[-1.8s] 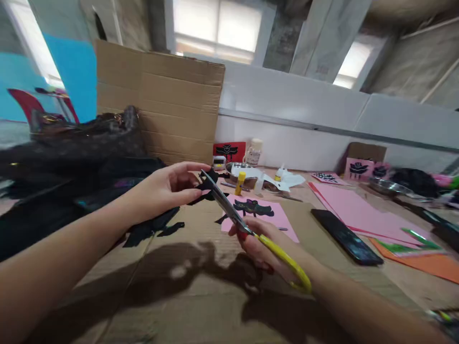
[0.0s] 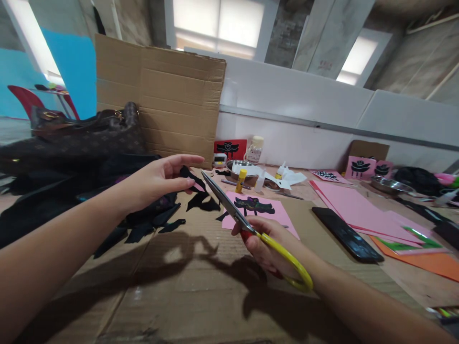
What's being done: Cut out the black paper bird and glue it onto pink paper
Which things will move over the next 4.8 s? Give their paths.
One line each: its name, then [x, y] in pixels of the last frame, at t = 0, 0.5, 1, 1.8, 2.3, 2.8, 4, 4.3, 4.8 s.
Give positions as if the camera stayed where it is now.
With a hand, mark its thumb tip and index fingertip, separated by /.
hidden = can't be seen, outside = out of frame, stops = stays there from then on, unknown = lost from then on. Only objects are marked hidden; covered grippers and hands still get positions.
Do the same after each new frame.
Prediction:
scissors with yellow and red handles: [248, 226] [259, 209] [259, 211] [260, 214] [260, 214] [260, 214] [260, 214] [261, 213] [265, 205]
black cutout piece with pink template strip: [192, 181] [193, 181] [196, 184] [198, 184] [196, 183] [211, 194] [242, 194] [230, 180] [221, 165]
jagged black offcut strip: [203, 203] [201, 234] [201, 234] [201, 234] [197, 232] hidden hidden hidden hidden
left hand: [200, 182]/[205, 162] [200, 182]/[203, 164] [205, 190]/[211, 170] [204, 189]/[209, 170] [203, 188]/[208, 169] [219, 200]/[224, 175] [247, 198]/[242, 203] [235, 183]/[230, 189] [227, 167]/[220, 174]
right hand: [236, 238]/[234, 238] [261, 219]/[251, 200] unknown

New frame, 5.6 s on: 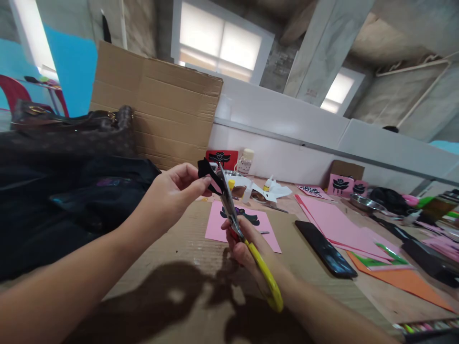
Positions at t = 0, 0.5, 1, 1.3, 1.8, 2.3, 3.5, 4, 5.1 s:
scissors with yellow and red handles: [242, 235] [241, 235] [246, 227] [232, 232] [229, 231] [226, 234] [226, 233] [236, 221] [258, 223]
black cutout piece with pink template strip: [210, 177] [210, 176] [213, 186] [243, 248] [236, 232] [225, 228] [229, 226] [224, 206] [236, 220]
left hand: [214, 178]/[198, 185] [215, 178]/[198, 186] [217, 185]/[223, 183] [241, 245]/[234, 244] [236, 232]/[225, 238] [230, 225]/[225, 232] [232, 226]/[236, 225] [229, 207]/[230, 211] [241, 228]/[239, 230]
right hand: [231, 246]/[223, 231] [229, 248]/[223, 234] [224, 236]/[230, 212] [219, 257]/[222, 207] [245, 211]/[238, 202] [233, 195]/[228, 188] [247, 242]/[233, 216] [217, 236]/[225, 204] [233, 230]/[245, 208]

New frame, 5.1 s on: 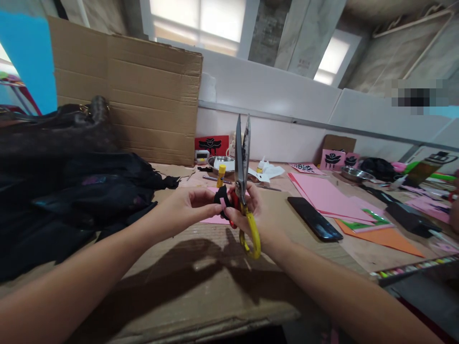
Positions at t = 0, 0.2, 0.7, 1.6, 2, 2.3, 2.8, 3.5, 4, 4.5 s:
scissors with yellow and red handles: [244, 202] [242, 203] [232, 214] [227, 222] stops
black cutout piece with pink template strip: [223, 202] [220, 200] [188, 158] [189, 163] stops
left hand: [227, 209]/[227, 210] [226, 204]/[221, 207] [194, 167]/[190, 170] [193, 169]/[178, 179] [194, 167]/[179, 180] [194, 169]/[179, 181] [193, 169]/[182, 180] [192, 171]/[184, 179] [192, 171]/[181, 178] [193, 170]/[185, 177]
right hand: [219, 211]/[232, 190] [219, 213]/[231, 190] [225, 224]/[214, 210] [213, 232]/[209, 218] stops

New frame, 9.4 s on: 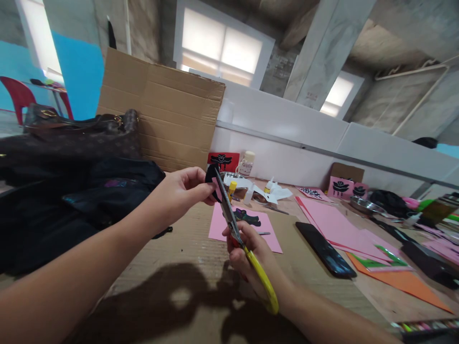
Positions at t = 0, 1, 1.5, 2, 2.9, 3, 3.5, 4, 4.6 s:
black cutout piece with pink template strip: [213, 183] [212, 183] [212, 182] [213, 177] [225, 179] [226, 179] [222, 182] [219, 187] [221, 191]
left hand: [218, 188]/[213, 191] [218, 189]/[212, 192] [218, 187]/[212, 192] [219, 178]/[210, 185] [222, 186]/[221, 188] [221, 185]/[221, 188] [224, 191]/[220, 187] [225, 195]/[217, 194] [228, 198]/[217, 199]
right hand: [229, 252]/[224, 240] [228, 252]/[223, 239] [228, 252]/[223, 238] [229, 250]/[225, 237] [235, 242]/[227, 232] stops

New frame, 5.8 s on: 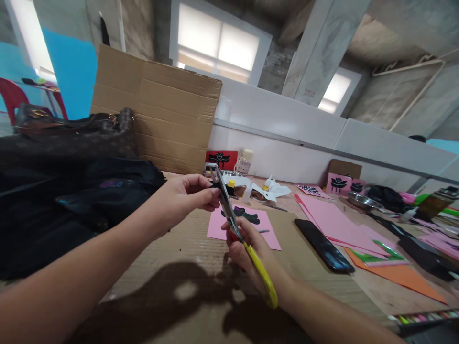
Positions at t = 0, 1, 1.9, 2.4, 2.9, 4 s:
black cutout piece with pink template strip: [219, 189] [223, 189] [219, 190] [220, 190] [219, 187] [214, 180]

